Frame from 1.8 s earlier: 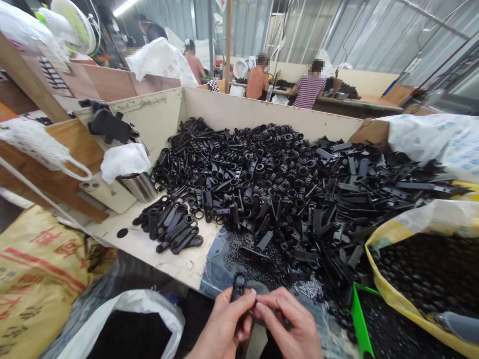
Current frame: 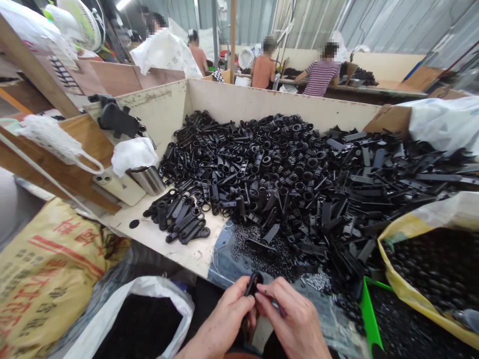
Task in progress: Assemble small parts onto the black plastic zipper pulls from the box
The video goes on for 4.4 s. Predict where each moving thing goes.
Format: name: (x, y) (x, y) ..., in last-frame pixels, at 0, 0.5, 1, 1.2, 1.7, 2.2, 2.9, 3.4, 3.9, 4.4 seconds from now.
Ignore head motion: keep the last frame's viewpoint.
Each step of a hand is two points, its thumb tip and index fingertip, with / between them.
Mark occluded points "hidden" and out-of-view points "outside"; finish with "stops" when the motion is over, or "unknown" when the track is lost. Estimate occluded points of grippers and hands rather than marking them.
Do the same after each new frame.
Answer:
black plastic zipper pull: (251, 289) (249, 290) (247, 286) (247, 282) (243, 282) (243, 279) (248, 280) (227, 277) (238, 278) (233, 276)
thin metal pick tool: hidden hidden (253, 311) (253, 308) hidden hidden hidden (274, 227) (269, 226) (272, 230)
left hand: (256, 298)/(261, 289) (250, 300)/(259, 297) (252, 290)/(255, 286) (249, 287)/(251, 276) (247, 281)/(251, 279) (247, 283)/(249, 278) (245, 285)/(246, 272) (236, 264)/(235, 259) (236, 267)/(246, 260) (234, 270)/(238, 255)
right hand: (263, 293)/(258, 296) (262, 299)/(252, 296) (263, 306)/(249, 292) (261, 307)/(247, 288) (269, 301)/(252, 285) (261, 295)/(246, 286) (265, 306)/(251, 295) (278, 233)/(271, 232) (279, 230)/(273, 230) (279, 234)/(275, 231)

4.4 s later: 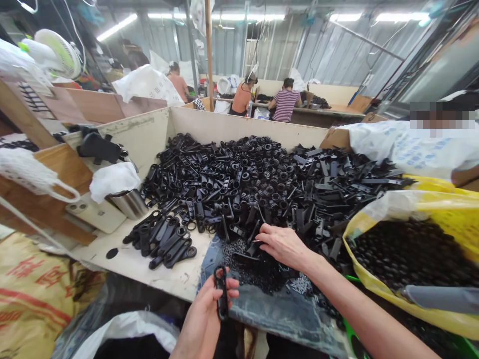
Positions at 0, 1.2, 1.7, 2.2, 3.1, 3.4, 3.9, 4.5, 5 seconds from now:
black plastic zipper pull: (221, 292) (235, 284) (235, 284) (250, 300) (180, 252) stops
black plastic zipper pull: (246, 260) (246, 260) (246, 260) (246, 260) (243, 259) (245, 258) (235, 313) (243, 265) (246, 287)
flat black plastic cover plate: (258, 246) (238, 290) (237, 289) (246, 309) hidden hidden hidden hidden hidden
small black plastic ring insert: hidden hidden hidden hidden hidden hidden hidden (275, 202) (256, 266)
thin metal pick tool: (257, 241) (248, 308) (248, 310) (250, 284) (253, 255) (254, 256) (253, 314) (271, 205) hidden
left hand: (223, 287)/(226, 271) (238, 281)/(236, 269) (241, 283)/(238, 274) (255, 305)/(258, 291) (174, 259)/(186, 234) (179, 255)/(185, 233) (247, 281)/(255, 298) (253, 251)/(254, 250) (257, 272)/(258, 267)
right hand: (264, 245)/(259, 242) (246, 300)/(242, 300) (246, 301)/(240, 293) (244, 303)/(246, 300) (253, 256)/(250, 255) (256, 257)/(254, 261) (252, 303)/(247, 302) (271, 203)/(272, 203) (266, 261)/(261, 259)

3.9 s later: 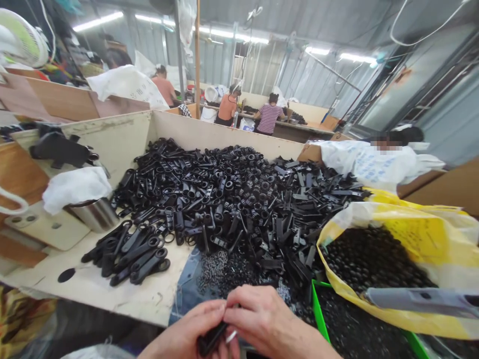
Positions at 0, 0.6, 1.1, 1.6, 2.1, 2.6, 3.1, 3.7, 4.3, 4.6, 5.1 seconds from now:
black plastic zipper pull: (213, 337) (224, 280) (225, 306) (231, 313) (229, 320) (228, 331) (231, 342) (224, 336) (217, 337) (212, 358) (210, 301)
small black plastic ring insert: hidden (257, 212) (236, 282) (237, 308) (235, 312) (234, 323) (236, 334) (230, 326) (223, 327) (217, 350) (214, 295)
thin metal pick tool: (231, 336) (253, 215) hidden hidden hidden hidden hidden hidden hidden hidden hidden
left hand: (226, 299)/(234, 317) (234, 266)/(235, 264) (237, 289)/(239, 282) (238, 318)/(242, 307) (241, 321)/(244, 311) (236, 338)/(245, 321) (237, 345)/(247, 331) (230, 348)/(235, 329) (229, 344)/(231, 330) outside/(227, 355) (205, 305)/(212, 308)
right hand: (231, 324)/(225, 323) (254, 214)/(254, 214) (247, 276)/(242, 274) (242, 302)/(236, 305) (246, 305)/(237, 304) (244, 326)/(236, 317) (243, 339)/(234, 319) (238, 324)/(227, 306) (230, 325)/(219, 311) outside/(212, 337) (233, 303)/(229, 311)

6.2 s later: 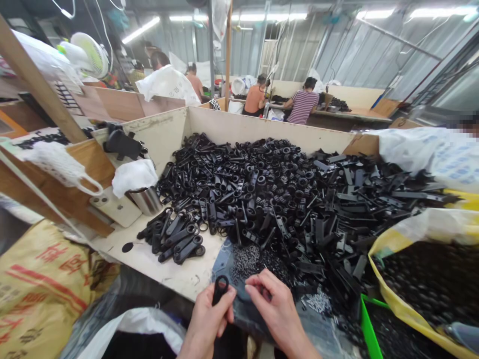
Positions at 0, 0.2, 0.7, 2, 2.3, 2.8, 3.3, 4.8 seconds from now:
black plastic zipper pull: (219, 292) (228, 295) (234, 303) (251, 326) (251, 316) (248, 316) (245, 310) hidden
small black plastic ring insert: (222, 284) (230, 287) (237, 293) (253, 302) (255, 301) (254, 309) (248, 303) hidden
left hand: (237, 283)/(233, 294) (246, 288)/(241, 299) (254, 295)/(249, 305) (262, 333)/(262, 309) (260, 332)/(259, 322) (257, 318)/(255, 327) (252, 306)/(254, 313) unknown
right hand: (249, 284)/(245, 290) (251, 292)/(249, 299) (256, 299)/(254, 307) (265, 316)/(260, 314) (261, 314)/(257, 316) (264, 329)/(253, 323) (274, 333)/(255, 318) (266, 327)/(257, 323)

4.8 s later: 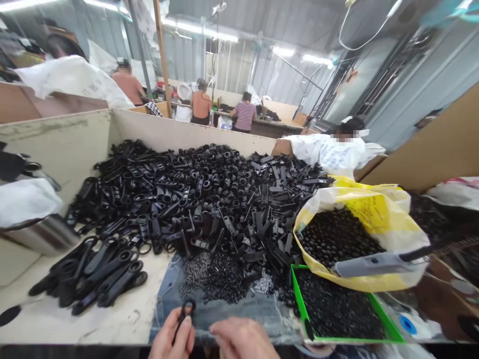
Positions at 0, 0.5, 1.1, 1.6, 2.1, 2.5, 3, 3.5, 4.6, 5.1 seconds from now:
black plastic zipper pull: hidden hidden (186, 323) (204, 327) (207, 327) (198, 320) (210, 326) (208, 321) (213, 332) (213, 329)
small black plastic ring insert: hidden hidden (190, 297) (208, 299) (207, 302) (198, 301) (212, 311) hidden (212, 309) (211, 306)
flat black plastic cover plate: hidden hidden (237, 214) (221, 309) (206, 335) (200, 333) (209, 338) (207, 331) (214, 343) (213, 338)
thin metal pick tool: hidden (226, 221) (237, 215) hidden hidden hidden hidden hidden hidden hidden
right hand: (219, 336)/(209, 336) (231, 221)/(230, 222) (237, 217)/(236, 218) (234, 308)/(219, 310) (220, 352)/(203, 350) (214, 345)/(199, 342) (214, 324)/(218, 338) (210, 326)/(213, 342) (218, 328)/(219, 348) (220, 329)/(214, 350)

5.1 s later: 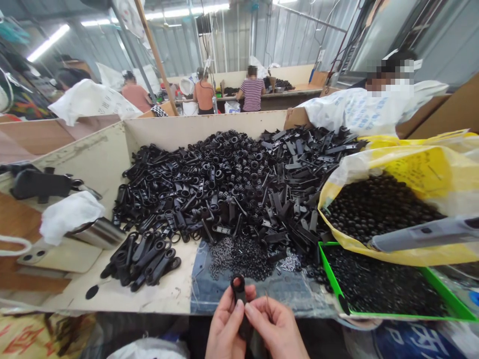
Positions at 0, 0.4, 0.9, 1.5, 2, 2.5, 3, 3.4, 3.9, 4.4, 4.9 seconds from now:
black plastic zipper pull: (241, 302) (240, 302) (251, 307) (253, 305) (250, 308) (248, 305) (242, 300) (155, 275) (162, 263) hidden hidden
small black plastic ring insert: (237, 283) (240, 285) (252, 297) (259, 294) (256, 294) (253, 293) (245, 287) hidden hidden hidden hidden
flat black plastic cover plate: (242, 310) (241, 310) (249, 317) (250, 312) (247, 315) (245, 312) (241, 310) hidden hidden hidden hidden
thin metal pick tool: hidden (266, 303) hidden hidden hidden hidden hidden hidden (241, 194) (264, 181) (247, 182)
left hand: (239, 299)/(240, 283) (240, 300)/(240, 284) (249, 311)/(227, 274) (240, 330)/(239, 305) (245, 322)/(248, 313) (244, 315)/(250, 325) (234, 303)/(242, 309) (160, 276)/(163, 275) (171, 271)/(172, 268) (229, 216)/(237, 216) (235, 203)/(236, 212)
right hand: (247, 303)/(246, 319) (244, 303)/(251, 324) (245, 300)/(253, 314) (252, 299)/(255, 309) (252, 299)/(253, 308) (247, 301)/(242, 304) (236, 295)/(236, 297) (223, 264)/(221, 268) (235, 199)/(236, 201) (252, 189)/(254, 184) (247, 185)/(244, 183)

